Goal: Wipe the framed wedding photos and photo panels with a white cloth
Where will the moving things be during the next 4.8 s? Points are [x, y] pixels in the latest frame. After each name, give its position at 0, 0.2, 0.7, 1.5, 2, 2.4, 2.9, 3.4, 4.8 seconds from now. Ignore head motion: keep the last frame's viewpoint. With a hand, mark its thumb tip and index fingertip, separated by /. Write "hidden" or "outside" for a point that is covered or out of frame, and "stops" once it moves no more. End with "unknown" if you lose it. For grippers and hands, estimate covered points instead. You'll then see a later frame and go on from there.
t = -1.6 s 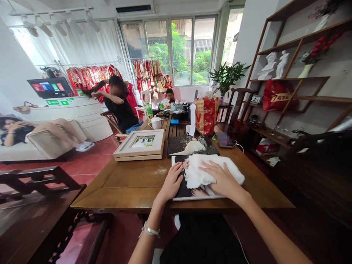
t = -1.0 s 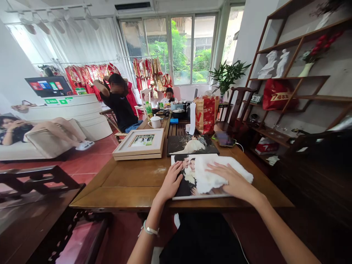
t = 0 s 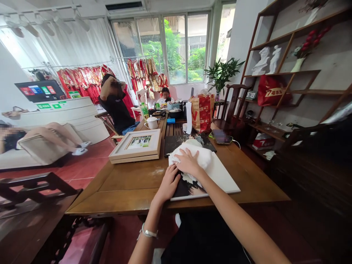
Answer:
white cloth: [191, 158] [198, 159] [212, 167] [205, 182] [207, 159] [214, 170] [213, 165] [217, 177] [210, 168]
right hand: [175, 161]/[173, 157] [182, 161]/[181, 158] [203, 184]/[192, 176] [220, 197]/[197, 177] [216, 169]/[203, 157] [226, 182]/[207, 166] [223, 177]/[207, 162] [231, 192]/[211, 173] [218, 181]/[205, 165]

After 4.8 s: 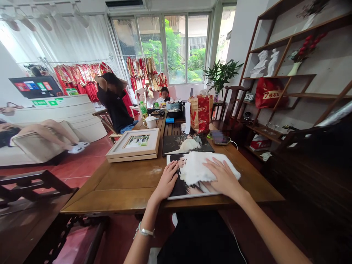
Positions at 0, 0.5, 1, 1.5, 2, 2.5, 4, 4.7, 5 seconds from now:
white cloth: [208, 168] [206, 184] [206, 170] [214, 186] [198, 165] [211, 162] [205, 193] [204, 175] [206, 173]
right hand: [216, 181]/[203, 165] [215, 201]/[197, 179] [208, 186]/[193, 167] [222, 206]/[198, 181] [193, 178]/[182, 164] [209, 176]/[194, 164] [213, 211]/[192, 191] [214, 190]/[200, 171] [213, 184]/[202, 167]

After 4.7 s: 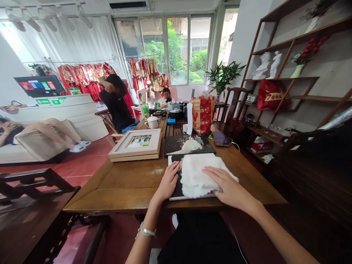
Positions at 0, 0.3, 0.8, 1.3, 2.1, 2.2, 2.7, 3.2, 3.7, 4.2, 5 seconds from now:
white cloth: [206, 176] [208, 174] [212, 187] [205, 161] [205, 160] [203, 164] [218, 169] [213, 182] [207, 158] [209, 194] [201, 194]
right hand: [217, 191]/[202, 172] [215, 185]/[204, 168] [223, 196]/[202, 176] [202, 168]/[200, 159] [202, 164]/[200, 157] [201, 170]/[197, 161] [212, 176]/[209, 165] [212, 195]/[202, 178] [204, 162]/[203, 155] [212, 210]/[198, 189] [206, 211]/[190, 188]

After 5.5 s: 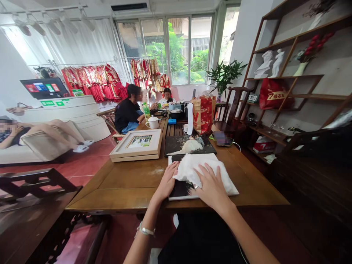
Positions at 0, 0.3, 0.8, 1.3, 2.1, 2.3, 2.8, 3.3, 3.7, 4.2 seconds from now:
white cloth: [202, 172] [199, 194] [202, 157] [187, 156] [217, 183] [215, 165] [219, 179] [205, 157] [213, 185] [197, 155]
right hand: [197, 184]/[193, 170] [199, 211]/[187, 191] [198, 164]/[195, 158] [183, 160]/[183, 157] [219, 194]/[210, 178] [212, 169]/[209, 161] [220, 191]/[212, 176] [203, 161]/[200, 154] [218, 199]/[203, 184] [195, 161]/[191, 157]

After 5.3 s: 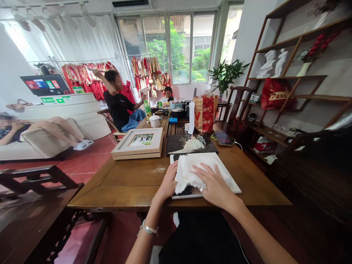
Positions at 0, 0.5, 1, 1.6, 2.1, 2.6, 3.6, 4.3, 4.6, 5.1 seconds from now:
white cloth: [200, 174] [204, 168] [210, 179] [188, 155] [211, 164] [215, 165] [206, 164] [243, 186] [246, 185] [246, 184]
white wedding photo panel with yellow stand: [203, 175] [204, 175] [203, 174] [203, 175] [203, 176] [203, 175] [203, 174] [199, 175] [189, 180] [170, 187]
left hand: [182, 174]/[186, 165] [178, 172]/[183, 163] [177, 171]/[183, 164] [176, 172]/[183, 165] [177, 172]/[183, 164] [177, 172]/[183, 164] [177, 172]/[182, 164] [183, 177]/[173, 160] [174, 180]/[160, 167] [150, 177]/[139, 168]
right hand: [205, 190]/[190, 173] [204, 183]/[194, 168] [216, 198]/[198, 178] [182, 162]/[180, 158] [209, 173]/[202, 164] [215, 175]/[206, 164] [204, 177]/[196, 165] [258, 198]/[242, 189] [264, 198]/[245, 182] [171, 205]/[159, 186]

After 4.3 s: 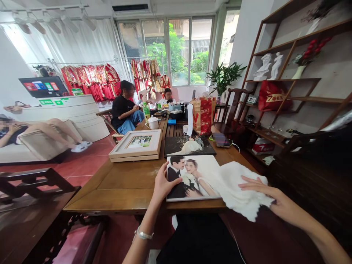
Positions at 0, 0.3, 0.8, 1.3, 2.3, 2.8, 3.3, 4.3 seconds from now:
white cloth: [240, 188] [243, 186] [241, 185] [241, 185] [241, 185] [259, 175] [274, 167] [231, 178]
white wedding photo panel with yellow stand: [197, 177] [187, 182] [167, 189] [189, 157] [177, 183] [187, 181] [192, 181] [199, 179]
left hand: [181, 179]/[170, 162] [171, 182]/[158, 169] [147, 179]/[136, 170] [155, 177]/[145, 169] [154, 171]/[154, 172] [166, 169]/[167, 172] [179, 189]/[163, 164] [185, 189]/[175, 171]
right hand: [255, 199]/[239, 190] [261, 199]/[242, 183] [168, 207]/[156, 188] [201, 163]/[204, 155] [274, 197]/[265, 191] unknown

